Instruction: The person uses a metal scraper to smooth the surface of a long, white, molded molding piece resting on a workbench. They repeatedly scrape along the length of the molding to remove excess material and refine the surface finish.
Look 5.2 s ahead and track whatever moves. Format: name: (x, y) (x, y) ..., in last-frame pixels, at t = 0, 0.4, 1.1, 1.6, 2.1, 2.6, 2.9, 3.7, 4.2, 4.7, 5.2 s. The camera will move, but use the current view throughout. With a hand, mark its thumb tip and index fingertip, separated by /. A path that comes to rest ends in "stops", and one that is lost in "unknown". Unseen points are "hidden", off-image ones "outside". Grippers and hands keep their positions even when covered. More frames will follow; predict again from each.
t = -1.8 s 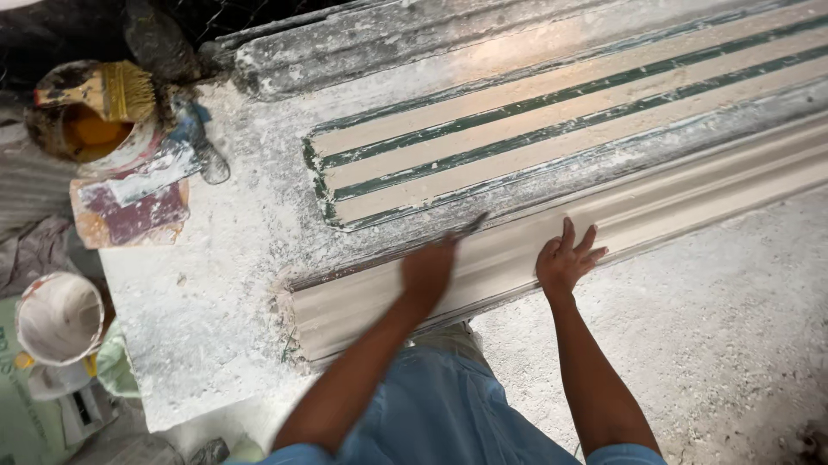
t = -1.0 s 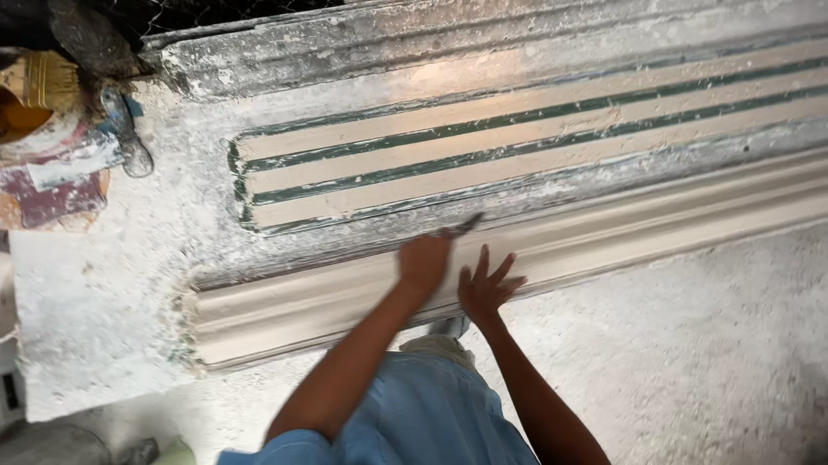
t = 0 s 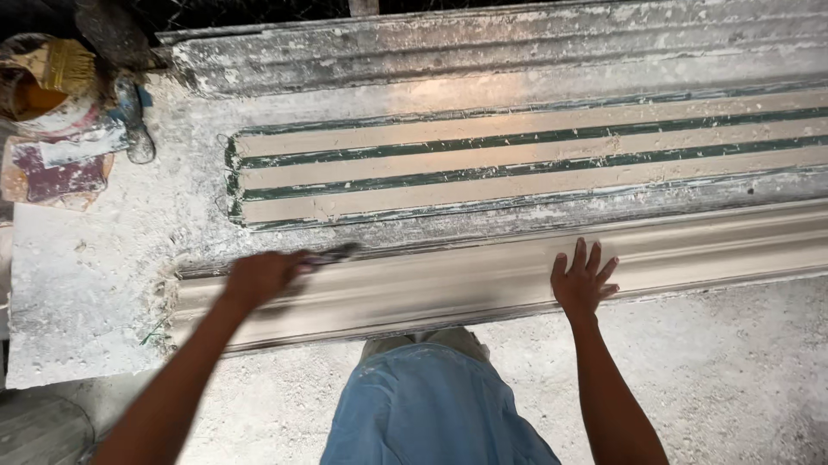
metal scraper: (326, 257) (515, 239) (491, 252) (450, 261) (461, 261) (429, 253) (459, 246) (488, 246) (484, 241) (467, 242) (484, 251)
left hand: (309, 273)/(312, 256) (502, 253)/(492, 250) (471, 267)/(474, 261) (421, 272)/(439, 265) (435, 272)/(452, 266) (412, 268)/(415, 254) (440, 258)/(443, 249) (468, 247)/(466, 246) (464, 246)/(467, 240) (454, 251)/(455, 238) (449, 260)/(464, 247)
right hand: (558, 253)/(579, 236) (563, 252)/(584, 233) (566, 257)/(583, 239) (564, 258)/(581, 239) (565, 265)/(580, 244) (560, 268)/(577, 247) (562, 267)/(580, 244) (585, 262)/(606, 243) (574, 260)/(597, 244) (611, 243)/(620, 221) (604, 244)/(618, 223)

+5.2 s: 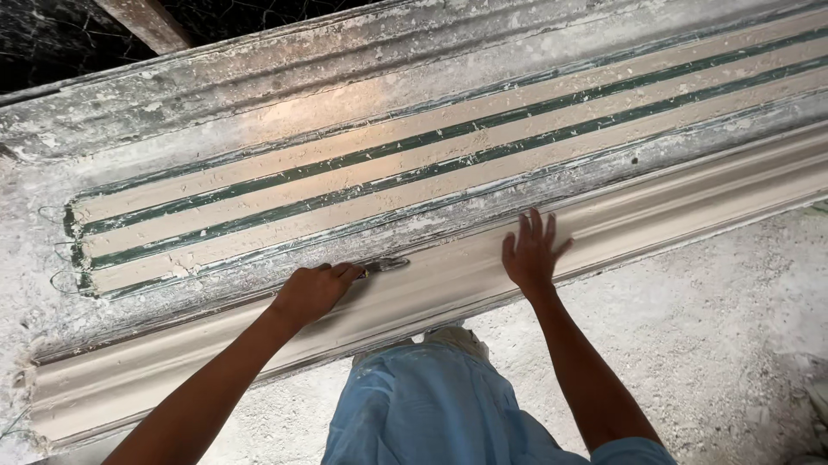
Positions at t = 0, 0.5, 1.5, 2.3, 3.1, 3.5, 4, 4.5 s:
metal scraper: (379, 266) (333, 261) (363, 245) (360, 262) (359, 258) (363, 261) (75, 394) (21, 391)
long white plaster molding: (453, 276) (453, 276) (453, 276) (453, 276) (453, 276) (453, 276) (453, 276) (411, 289)
left hand: (342, 282)/(358, 265) (310, 284)/(308, 263) (338, 258)/(338, 247) (342, 277)/(353, 260) (346, 283)/(333, 271) (348, 280)/(338, 276) (118, 393)/(85, 404) (59, 389)/(48, 405)
right hand: (507, 234)/(518, 210) (462, 229)/(464, 222) (459, 240)/(453, 229) (468, 250)/(467, 225) (501, 300)/(496, 297) (500, 297)/(500, 297) (429, 294)/(423, 282) (407, 294)/(404, 289)

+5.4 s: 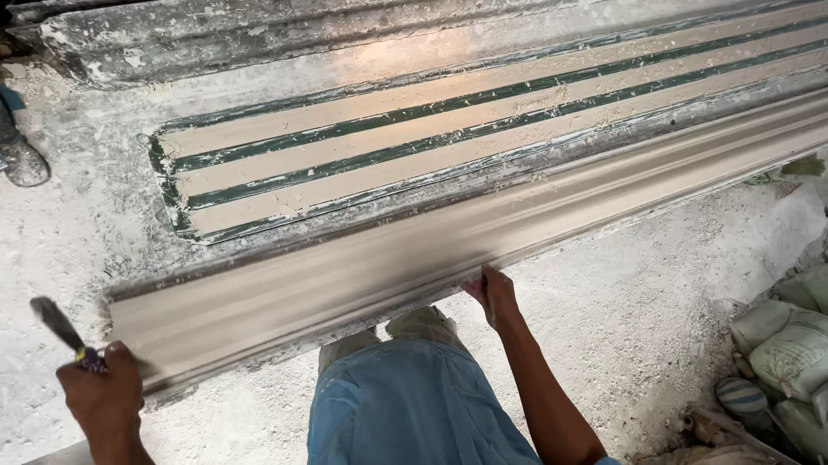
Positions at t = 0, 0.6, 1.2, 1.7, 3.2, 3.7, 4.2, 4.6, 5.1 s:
metal scraper: (67, 335) (109, 315) (446, 199) (505, 179) (477, 196) (504, 181) (523, 179) (520, 192) (587, 171)
long white plaster molding: (472, 239) (479, 228) (524, 215) (570, 197) stops
left hand: (119, 345)/(94, 372) (130, 339)/(104, 358) (437, 218)/(435, 202) (488, 191)/(490, 178) (462, 213)/(471, 195) (488, 193)/(496, 180) (510, 189)/(523, 174) (486, 208)/(515, 192) (576, 181)/(578, 175)
right hand: (485, 260)/(481, 276) (485, 254)/(484, 263) (563, 227)/(562, 224) (593, 187)/(608, 181) (595, 197)/(608, 184) stops

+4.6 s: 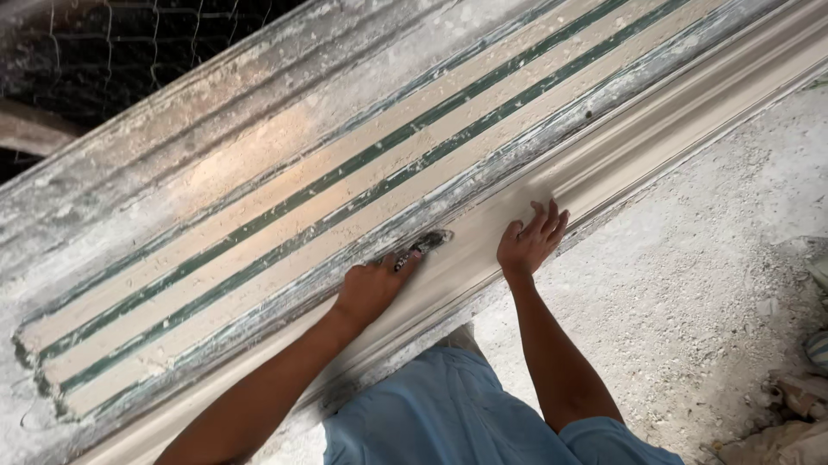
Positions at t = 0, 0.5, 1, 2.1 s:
metal scraper: (422, 247) (500, 197) (426, 220) (458, 194)
left hand: (388, 277)/(415, 250) (489, 212)/(492, 202) (409, 243)/(414, 223) (439, 215)/(444, 196)
right hand: (521, 219)/(538, 199) (520, 219)/(537, 198) (503, 222)/(524, 203) (576, 167)/(600, 138)

